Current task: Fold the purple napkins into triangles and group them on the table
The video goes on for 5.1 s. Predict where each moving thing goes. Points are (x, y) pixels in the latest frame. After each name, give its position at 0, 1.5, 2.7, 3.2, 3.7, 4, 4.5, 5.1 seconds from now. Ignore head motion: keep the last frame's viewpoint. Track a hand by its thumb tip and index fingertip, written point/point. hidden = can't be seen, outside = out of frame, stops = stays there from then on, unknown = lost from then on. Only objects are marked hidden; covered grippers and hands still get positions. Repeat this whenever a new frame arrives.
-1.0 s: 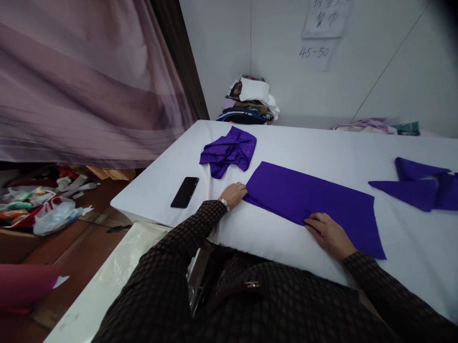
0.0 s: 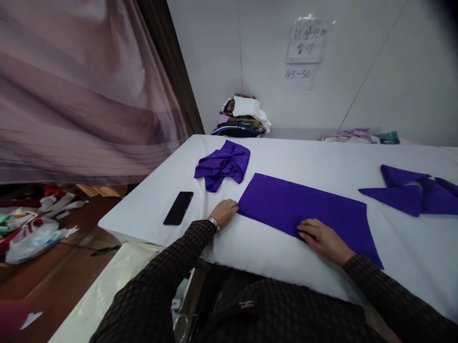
purple napkin: (308, 212) (299, 213) (306, 218) (302, 211) (305, 211) (298, 208) (299, 207) (341, 211)
left hand: (236, 211)/(238, 211) (287, 189)/(281, 179) (295, 190)/(287, 180) (253, 180)/(250, 176) (244, 203)/(238, 204) (244, 200)/(238, 204) (253, 202)/(246, 194) (332, 213)/(337, 195)
right hand: (301, 234)/(294, 230) (286, 194)/(288, 185) (334, 206)/(338, 198) (336, 204)/(341, 196) (321, 235)/(315, 221) (315, 253)/(307, 236) (266, 240)/(271, 208) (318, 209)/(312, 206)

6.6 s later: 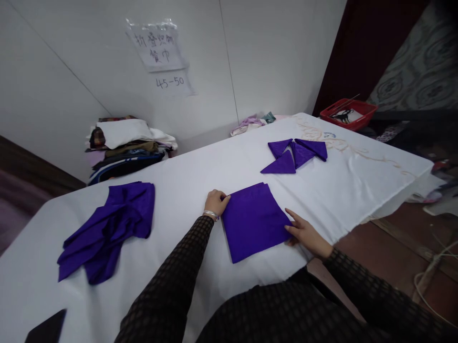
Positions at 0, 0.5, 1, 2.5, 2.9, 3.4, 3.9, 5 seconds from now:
left hand: (229, 196)/(226, 198) (222, 196)/(223, 198) (222, 198)/(222, 199) (226, 195)/(226, 195) (222, 196)/(223, 193) (222, 197)/(222, 192) (222, 197)/(223, 192) (252, 223)/(243, 208)
right hand: (283, 227)/(285, 209) (285, 227)/(285, 209) (274, 191)/(270, 183) (262, 186)/(259, 182) (263, 186)/(259, 181) (264, 185)/(260, 179) (228, 217)/(226, 199) (254, 201)/(257, 189)

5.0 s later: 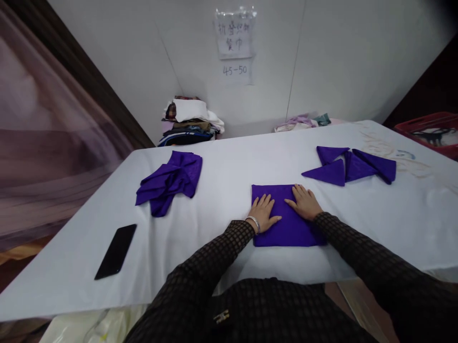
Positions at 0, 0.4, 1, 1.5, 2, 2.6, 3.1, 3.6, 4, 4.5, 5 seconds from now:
purple napkin: (286, 217) (284, 218) (282, 218) (285, 216) (270, 207) (233, 211) stops
left hand: (281, 217)/(275, 201) (288, 251)/(279, 224) (286, 248)/(278, 221) (252, 187)/(250, 182) (242, 185)/(240, 186) (205, 231)/(200, 220) (219, 224)/(216, 213) (214, 193)/(210, 196) (212, 194)/(208, 196) (224, 212)/(216, 200) (223, 211)/(215, 200)
right hand: (287, 199)/(293, 188) (254, 207)/(252, 192) (252, 199)/(251, 187) (295, 189)/(295, 180) (300, 198)/(300, 186) (231, 245)/(227, 225) (244, 247)/(240, 226) (248, 246)/(242, 229) (249, 247)/(243, 230) (237, 217)/(237, 201) (237, 203)/(238, 190)

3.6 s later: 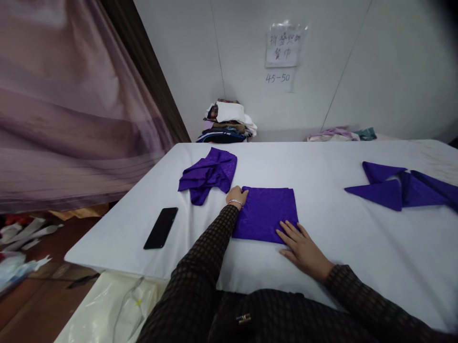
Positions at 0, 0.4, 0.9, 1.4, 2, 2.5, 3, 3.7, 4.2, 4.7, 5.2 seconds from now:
purple napkin: (266, 213) (266, 213) (267, 213) (266, 213) (267, 212) (268, 213) (288, 224) (291, 219) (290, 218) (288, 222) (289, 223)
left hand: (247, 191)/(242, 193) (245, 192)/(241, 193) (256, 211)/(249, 198) (256, 210)/(248, 198) (259, 229)/(254, 211) (239, 218)/(238, 207) (267, 239)/(267, 231) (244, 223)/(243, 220) (253, 223)/(255, 223) (252, 220)/(253, 221) (253, 213)/(252, 212)
right hand: (281, 250)/(275, 231) (282, 251)/(276, 233) (273, 218)/(272, 202) (272, 204)/(272, 192) (271, 252)/(268, 226) (297, 245)/(284, 237) (337, 227)/(319, 218) (267, 243)/(264, 231) (258, 233)/(256, 229) (301, 277)/(293, 272) (328, 232)/(326, 219)

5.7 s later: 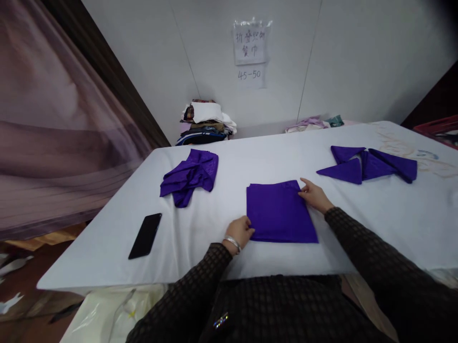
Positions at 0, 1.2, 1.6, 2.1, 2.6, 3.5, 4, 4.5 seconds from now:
purple napkin: (279, 212) (284, 215) (284, 218) (290, 208) stops
left hand: (253, 230)/(252, 226) (252, 197)/(250, 198) (247, 208)/(247, 206) (264, 225)/(262, 213) (278, 221)/(273, 211) (284, 203)/(282, 202) (289, 200)/(283, 205) (288, 198)/(283, 203)
right hand: (299, 192)/(298, 179) (320, 219)/(321, 208) (319, 209)/(315, 207) (288, 200)/(283, 190) (282, 231)/(273, 224) (289, 208)/(288, 208) (297, 203)/(302, 205) (300, 203)/(293, 201)

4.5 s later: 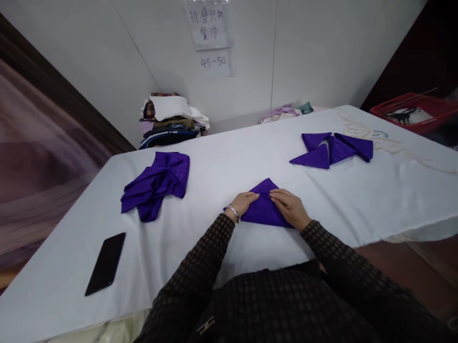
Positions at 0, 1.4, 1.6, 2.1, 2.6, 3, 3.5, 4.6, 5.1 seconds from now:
left hand: (262, 195)/(259, 200) (263, 199)/(259, 205) (263, 199)/(261, 206) (264, 198)/(260, 206) (262, 197)/(262, 203) (267, 203)/(268, 208) (268, 215)/(268, 221) (234, 206)/(232, 197) (230, 209)/(231, 201)
right hand: (273, 199)/(267, 197) (272, 201)/(268, 201) (273, 202)/(269, 202) (273, 202)/(266, 198) (275, 203)/(269, 202) (274, 202)/(269, 201) (273, 219)/(270, 195) (269, 187)/(268, 174) (269, 183)/(265, 173)

